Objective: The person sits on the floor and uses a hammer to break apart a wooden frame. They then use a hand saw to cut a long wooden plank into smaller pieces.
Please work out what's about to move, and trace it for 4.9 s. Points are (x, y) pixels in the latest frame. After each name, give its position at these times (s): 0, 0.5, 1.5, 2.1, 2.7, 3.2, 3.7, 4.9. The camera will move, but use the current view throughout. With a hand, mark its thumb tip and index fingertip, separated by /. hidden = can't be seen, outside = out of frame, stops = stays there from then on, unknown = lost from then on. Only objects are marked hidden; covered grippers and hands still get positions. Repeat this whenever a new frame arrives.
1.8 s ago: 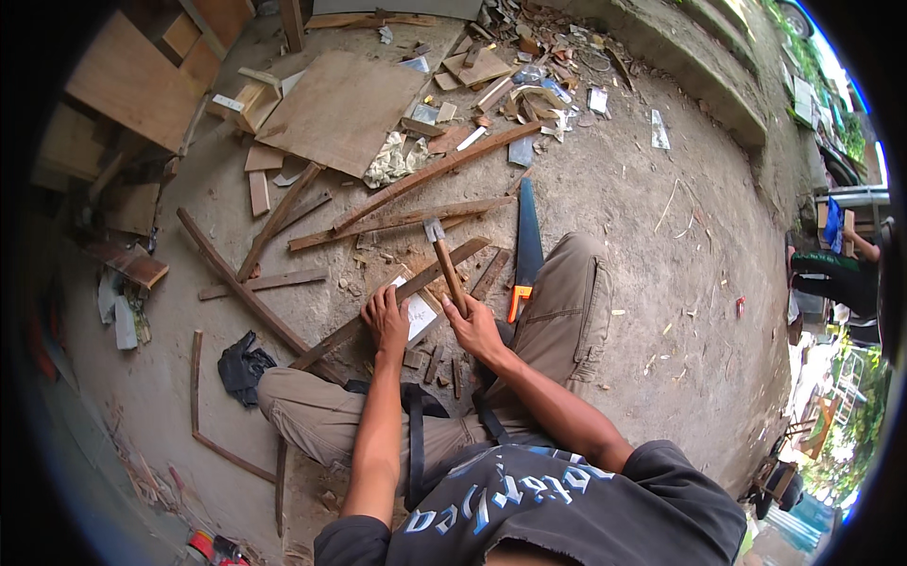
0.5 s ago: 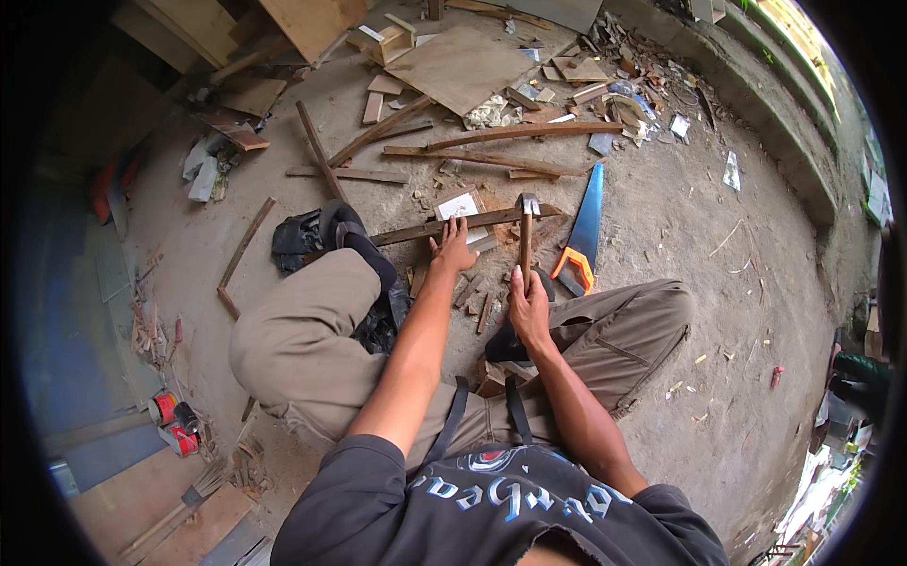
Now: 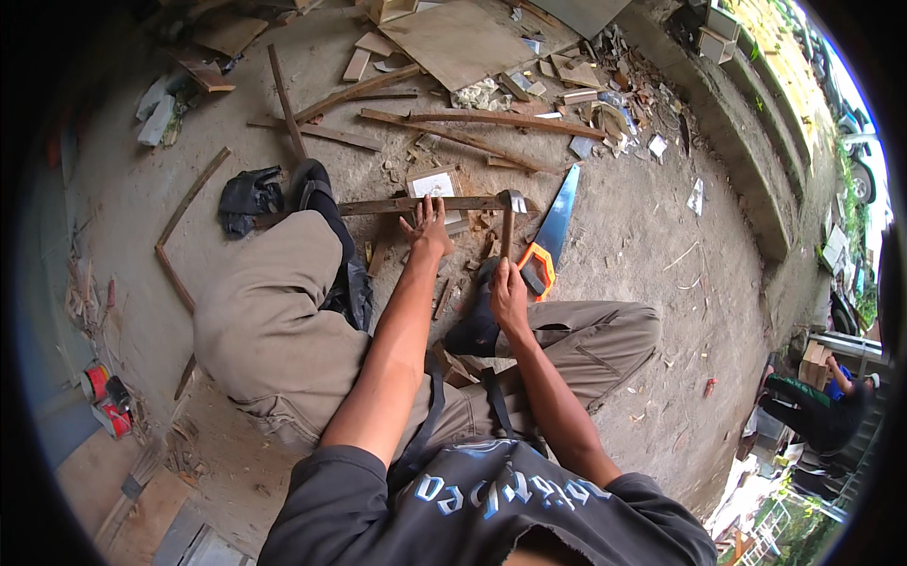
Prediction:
claw hammer with wooden handle: (507, 233) (503, 221) (516, 207) (505, 254) (512, 278) (521, 264) (497, 264) (487, 218)
right hand: (504, 261)/(495, 277) (498, 247)/(492, 263) (507, 247)/(497, 260) (511, 277)/(496, 299) (499, 285)/(496, 302) (502, 273)/(498, 293) (494, 285)/(487, 293) (508, 204)/(509, 221)

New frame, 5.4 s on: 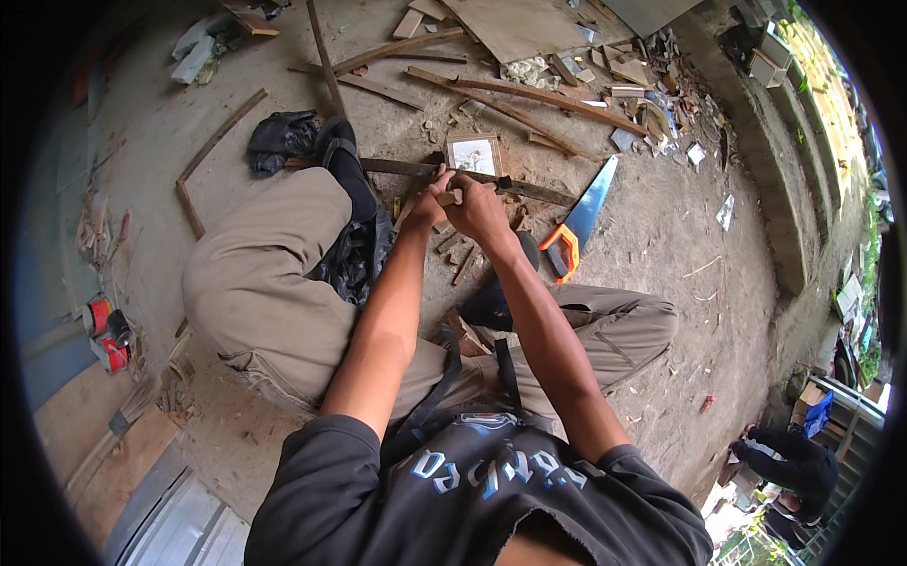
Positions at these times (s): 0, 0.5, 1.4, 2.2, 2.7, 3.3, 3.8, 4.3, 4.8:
claw hammer with wooden handle: (461, 191) (489, 256) (494, 285) (486, 284) (485, 292) (501, 301) (503, 302) (515, 282) (519, 282)
long dark wooden plank: (432, 173) (437, 173) (437, 173) (441, 166) (545, 21) (462, 136) (479, 162) stops
left hand: (456, 201)/(451, 170) (511, 202)/(500, 214) (417, 204)/(416, 206) (424, 171)/(425, 153) (531, 6)/(530, 9) (446, 118)/(447, 120) (445, 174)/(438, 189) (447, 180)/(441, 172) (453, 182)/(449, 164)
right hand: (440, 196)/(457, 193) (467, 292)/(481, 283) (474, 298)/(488, 297) (457, 303)/(471, 296) (466, 315)/(477, 302) (476, 320)/(485, 308) (479, 316)/(488, 311) (485, 311)/(505, 304) (490, 305)/(508, 298)

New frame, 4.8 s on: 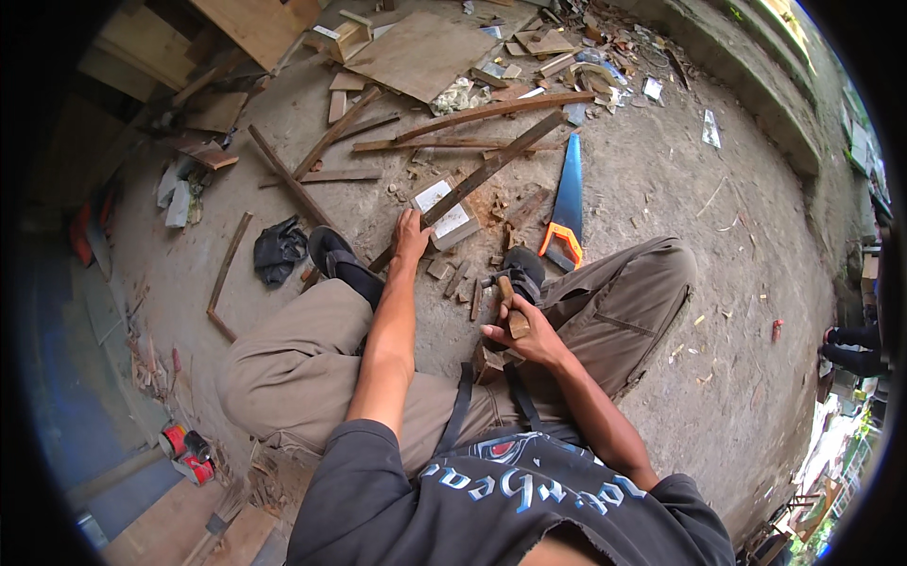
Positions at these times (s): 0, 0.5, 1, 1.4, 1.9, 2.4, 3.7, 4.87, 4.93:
claw hammer with wooden handle: (509, 300) (499, 291) (516, 264) (522, 269) (547, 244) (502, 226) (499, 228) (519, 222) (524, 222)
long dark wooden plank: (445, 205) (451, 213) (454, 214) (453, 205) (465, 204) stops
left hand: (434, 229)/(423, 215) (447, 235)/(434, 211) (453, 226)/(446, 209) (447, 218)/(446, 205) (477, 229)/(462, 197) (475, 226)/(465, 198) (394, 150)/(391, 137) (437, 101)/(435, 84) (463, 87)/(461, 70)
right hand: (488, 332)/(505, 319) (528, 308)/(501, 304) (524, 302)/(533, 274) (520, 300)/(523, 282) (535, 290)/(540, 276) (509, 259)/(515, 254) (506, 260)/(513, 261) (499, 241)/(504, 263) (502, 236)/(504, 258)

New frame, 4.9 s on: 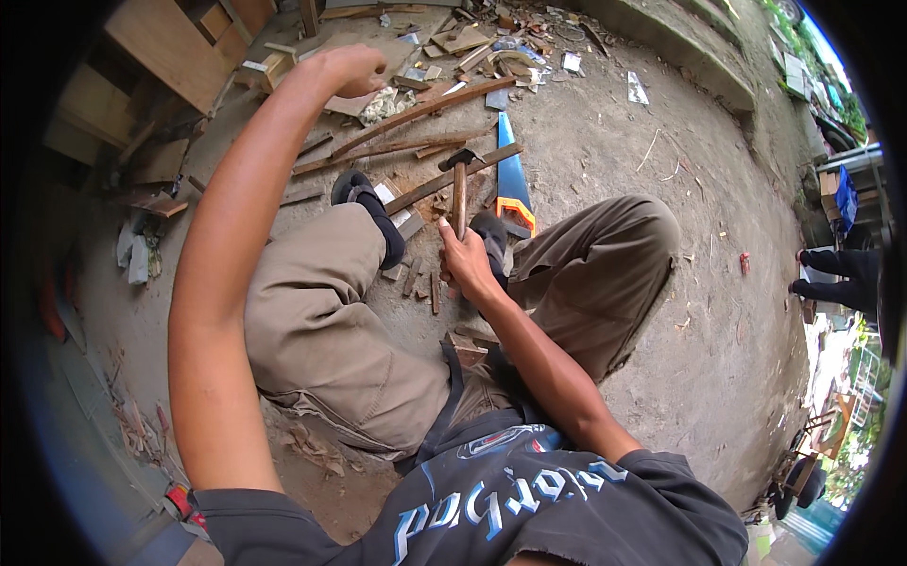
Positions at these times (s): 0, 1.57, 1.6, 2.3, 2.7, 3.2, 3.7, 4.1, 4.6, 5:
claw hammer with wooden handle: (459, 201) (509, 222) (510, 222) (504, 215) (482, 224) (460, 243) (459, 254) stops
long dark wooden plank: (408, 198) (415, 195) (416, 192) (444, 96) (321, 165) (368, 226) (381, 240) (383, 204) (411, 184) (426, 196)
left hand: (381, 88)/(378, 73) (409, 208)/(411, 194) (409, 207)/(411, 193) (443, 120)/(430, 113) (328, 140)/(336, 159) (344, 213)/(381, 221) (360, 226)/(395, 221) (359, 189)/(393, 204) (388, 149)/(421, 175) (409, 176)/(441, 196)
right hand: (442, 220)/(449, 242) (486, 232)/(486, 258) (487, 232)/(485, 258) (486, 223)/(489, 248) (472, 234)/(476, 258) (440, 242)/(451, 234) (399, 235)/(403, 247) (402, 200)/(404, 208) (428, 167)/(427, 175) (446, 198)/(451, 201)

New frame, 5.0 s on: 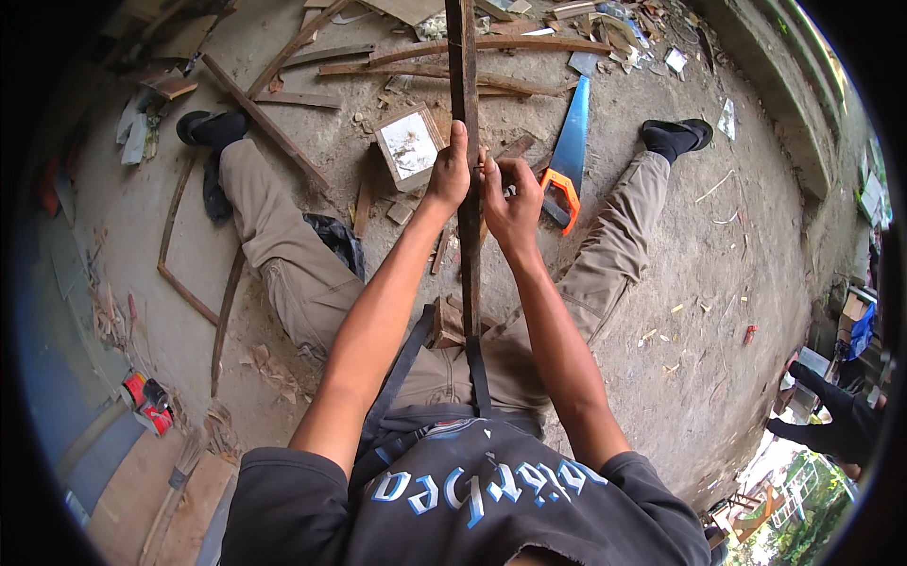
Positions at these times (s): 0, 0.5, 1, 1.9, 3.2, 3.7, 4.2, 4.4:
long dark wooden plank: (466, 149) (432, 166) (389, 188) (349, 124) (359, 137) (464, 141) (402, 168) (384, 187)
left hand: (453, 123)/(484, 155) (406, 137)/(445, 164) (354, 165)/(397, 178) (248, 101)/(299, 83) (285, 152)/(290, 153) (402, 148)/(408, 151) (363, 197)/(360, 201) (399, 171)/(385, 158)
right hand: (491, 164)/(495, 168) (513, 150)/(520, 173) (510, 175)/(514, 160) (504, 195)/(499, 196) (533, 115)/(518, 126) (660, 145)/(642, 140) (526, 109)/(515, 119) (478, 129)/(473, 144)

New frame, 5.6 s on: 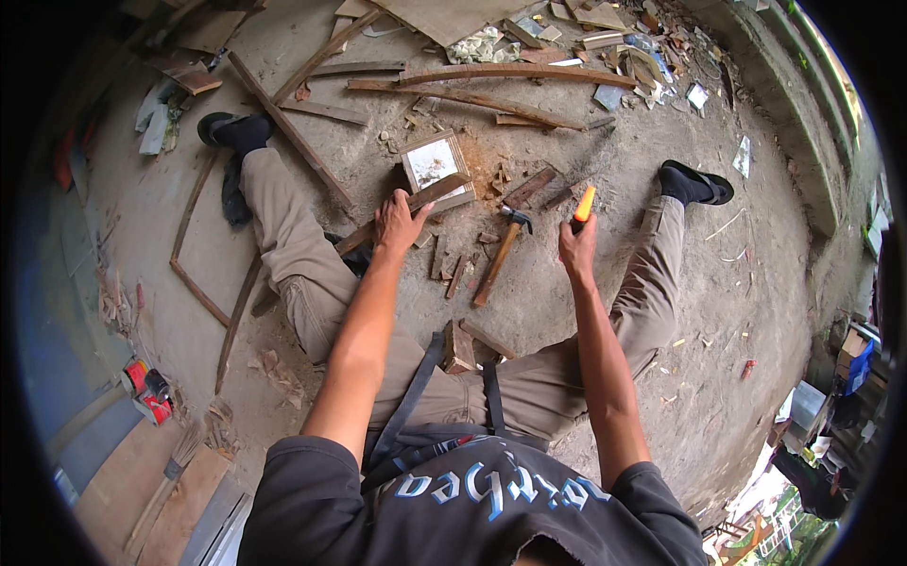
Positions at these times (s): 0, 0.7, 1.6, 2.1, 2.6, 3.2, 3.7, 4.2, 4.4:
long dark wooden plank: (368, 231) (462, 197) (363, 171) (354, 166) (349, 172) stops
hand saw with orange handle: (587, 191) (589, 206) (595, 200) (519, 216) (517, 217) (520, 243) (522, 223) (524, 234) (528, 223)
left hand: (430, 206)/(404, 198) (561, 197)/(517, 185) (467, 187)/(439, 163) (460, 167)/(452, 150) stops
right hand: (565, 220)/(576, 220) (600, 236)/(590, 248) (592, 256)/(585, 259) (518, 275)/(521, 286) (513, 268)/(516, 281) (524, 302)/(524, 314) (532, 281)/(528, 300) (536, 299)/(531, 318) (545, 284)/(536, 304)

